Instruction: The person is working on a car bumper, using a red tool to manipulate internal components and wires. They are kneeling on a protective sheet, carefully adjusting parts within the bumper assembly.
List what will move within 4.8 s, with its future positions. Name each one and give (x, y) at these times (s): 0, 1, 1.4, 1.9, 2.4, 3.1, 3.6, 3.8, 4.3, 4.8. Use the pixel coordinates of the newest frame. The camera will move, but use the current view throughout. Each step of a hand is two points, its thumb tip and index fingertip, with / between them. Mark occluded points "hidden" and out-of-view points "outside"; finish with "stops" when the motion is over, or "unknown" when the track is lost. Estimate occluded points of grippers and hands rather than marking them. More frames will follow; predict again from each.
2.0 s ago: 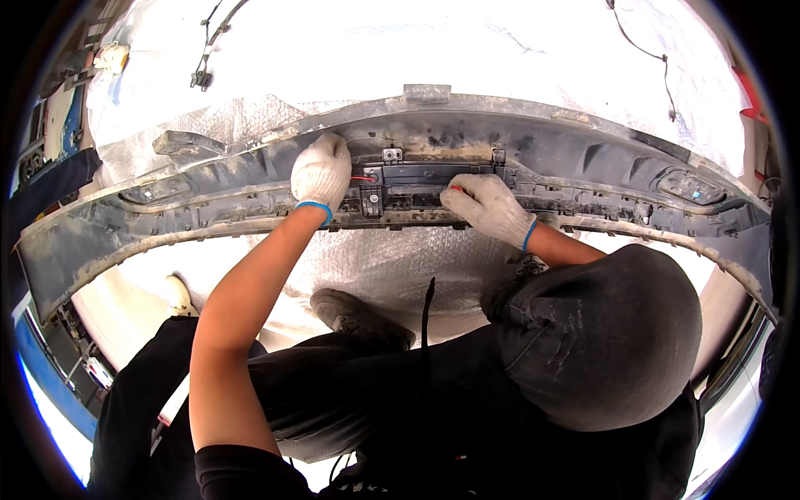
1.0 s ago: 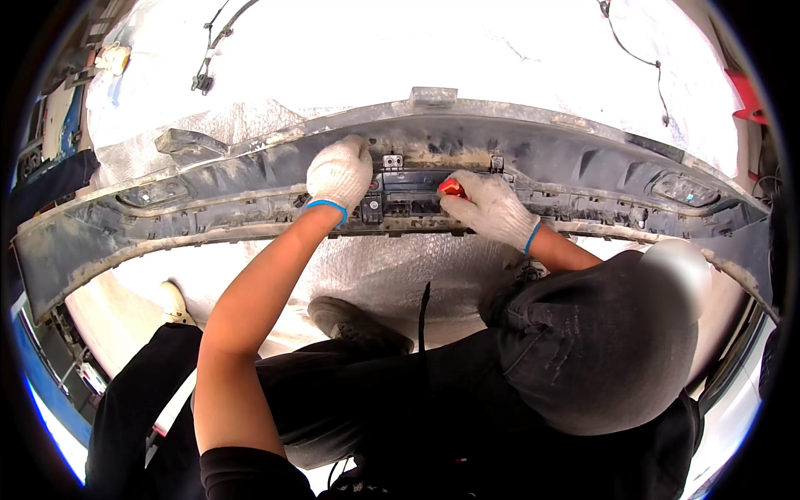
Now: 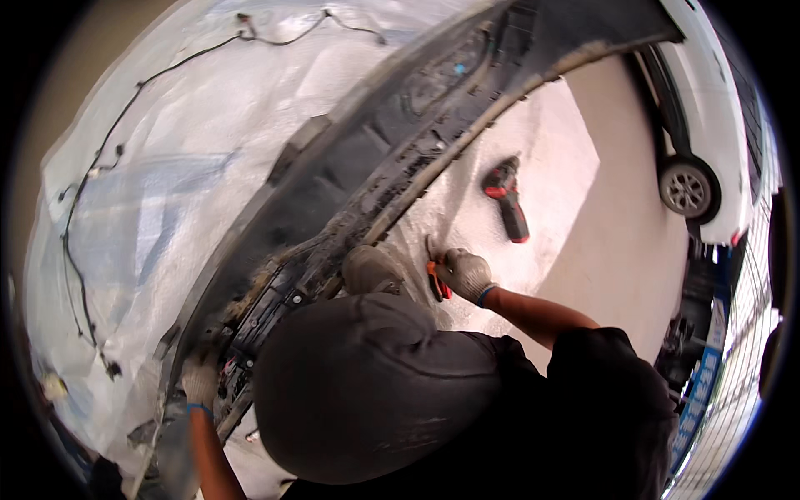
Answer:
orange-handled pliers: (434, 271) (336, 257) (273, 315) (260, 300) (258, 302) (256, 307) (258, 301) (259, 309) (256, 310) (258, 303)
left hand: (213, 354)/(211, 348) (223, 328)/(226, 327) (222, 326)/(226, 324) (225, 325)/(230, 318) (224, 324)/(231, 320) (225, 323)/(228, 324) (227, 319)/(230, 318) (224, 318)/(230, 321) (232, 324)/(232, 319) (226, 317)/(231, 320)
right hand: (443, 265)/(453, 263) (357, 266)/(343, 264) (291, 329)/(295, 320) (308, 297)/(287, 272) (304, 300)/(288, 288) (294, 310)/(280, 287) (295, 297)/(279, 283) (293, 307)/(283, 285) (291, 301)/(283, 278) (288, 283)/(282, 271)

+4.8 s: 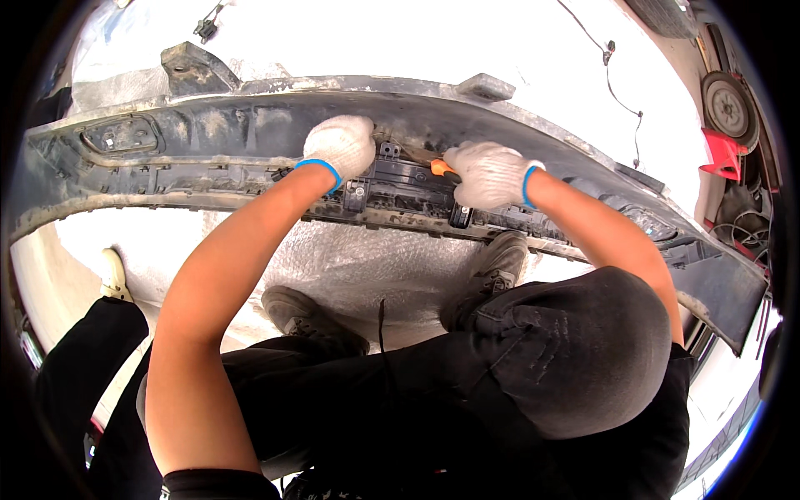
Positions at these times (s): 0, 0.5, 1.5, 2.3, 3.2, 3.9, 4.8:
orange-handled pliers: (439, 166) (450, 165) (445, 191) (423, 297) stops
thin metal wire: hidden hidden hidden (400, 148) (396, 141) (378, 137) (384, 137)
left hand: (364, 137)/(357, 143) (361, 133)/(357, 139) (355, 159)/(350, 169) (355, 155)/(349, 166) (352, 144)/(344, 144) (325, 144)/(316, 152) (341, 145)/(336, 144)
right hand: (471, 186)/(465, 173) (480, 189)/(483, 182) (465, 223)/(466, 224) (415, 168)/(429, 169) (423, 154)/(439, 160) (477, 160)/(475, 161) (429, 165)/(404, 156)

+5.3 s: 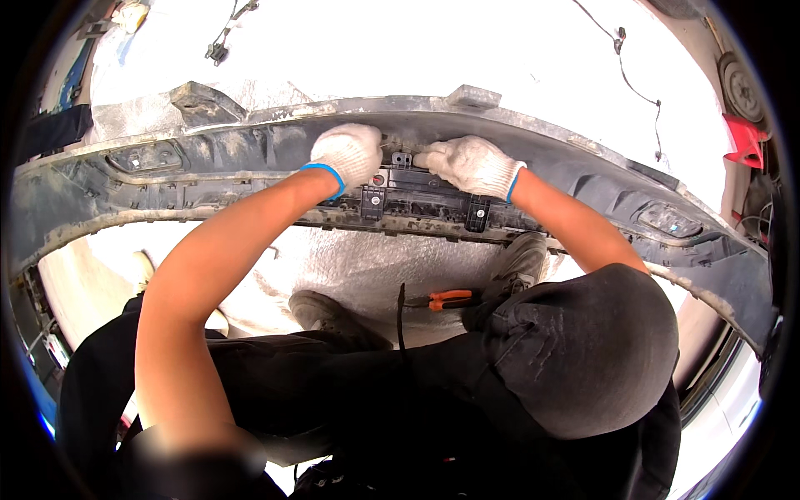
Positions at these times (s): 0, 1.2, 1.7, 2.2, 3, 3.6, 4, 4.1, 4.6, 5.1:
thin metal wire: (402, 146) (390, 151) (412, 160) (413, 155) (413, 149) (412, 150) (413, 150) (412, 150) (407, 149) (401, 146)
left hand: (367, 152)/(359, 153) (335, 156)/(331, 151) (410, 176)/(399, 192) (384, 175)/(380, 178) (383, 176)/(386, 164) (393, 177)/(390, 160) (395, 173)/(397, 167) stops
right hand: (440, 169)/(419, 158) (426, 167)/(416, 168) (424, 168)/(414, 164) (439, 165)/(434, 159) (446, 162)/(447, 155) (437, 157)/(435, 155) (436, 156)/(431, 155) (437, 157)/(432, 156) (433, 166)/(431, 162) (419, 162)/(421, 160)

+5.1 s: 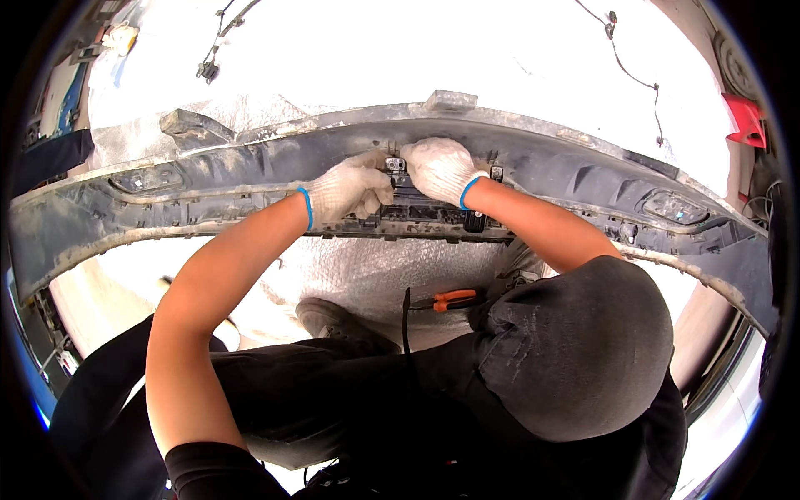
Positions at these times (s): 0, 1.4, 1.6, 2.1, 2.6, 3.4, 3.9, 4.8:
thin metal wire: (395, 150) (391, 152) (383, 154) (364, 172) (364, 178) (392, 182) (375, 178) (392, 173)
left hand: (388, 181)/(389, 173) (368, 165)/(362, 171) (372, 160)/(369, 165) (338, 168)/(320, 158) (340, 164)/(330, 159) (376, 197)/(367, 195) (389, 198)/(397, 199) (370, 157)/(372, 167)
right hand: (415, 165)/(417, 162) (411, 164)/(411, 159) (395, 168)/(392, 154) (400, 207)/(399, 197) (397, 220)/(407, 209) (398, 228)/(381, 219) (382, 172)/(381, 160) (411, 199)/(419, 194)

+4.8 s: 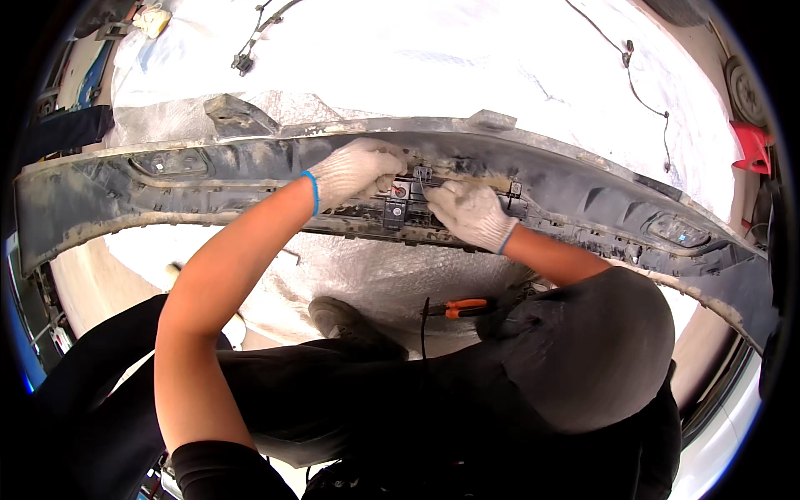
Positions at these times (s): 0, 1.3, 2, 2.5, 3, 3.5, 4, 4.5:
orange-handled pliers: (459, 309) (477, 402) (452, 196) (437, 195) (430, 213) (452, 183) (448, 177) (447, 251)
thin metal wire: (420, 181) hidden (437, 164) (434, 168) (437, 178) hidden hidden hidden
left hand: (402, 164)/(402, 174) (421, 156)/(418, 166) (430, 149)/(420, 159) (432, 145)/(423, 159) (429, 181)/(427, 192) (436, 173)/(441, 183) (422, 175)/(421, 184) (414, 179)/(415, 180)
right hand: (434, 208)/(443, 203) (466, 340)/(483, 323) (456, 231)/(477, 202) (445, 218)/(461, 211) (422, 195)/(426, 205) (478, 222)/(483, 197) (470, 206)/(476, 189) (470, 235)/(454, 205)

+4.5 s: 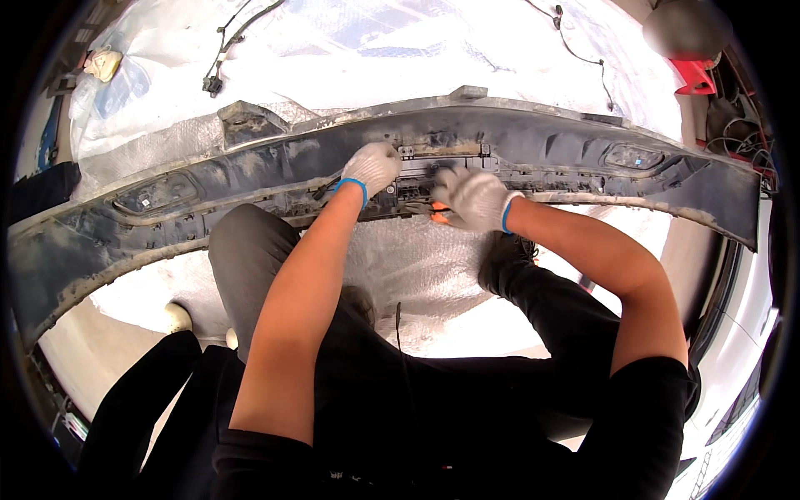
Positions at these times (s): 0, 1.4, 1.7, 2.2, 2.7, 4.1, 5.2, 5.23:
thin metal wire: hidden (404, 155) (402, 145) (396, 146) (400, 145) (405, 145) (395, 142) (394, 142)
left hand: (394, 160)/(393, 161) (399, 139)/(401, 146) (370, 135)/(374, 139) (387, 151)/(394, 140) (392, 144)/(394, 136) (397, 145)/(388, 145) (385, 150)/(390, 143) (384, 151)/(389, 143)
right hand: (454, 196)/(434, 174) (410, 179)/(414, 175) (434, 165)/(440, 165) (405, 146)/(410, 145) (402, 146)/(401, 150) (412, 140)/(416, 152) (398, 143)/(408, 145) (398, 141)/(407, 144)

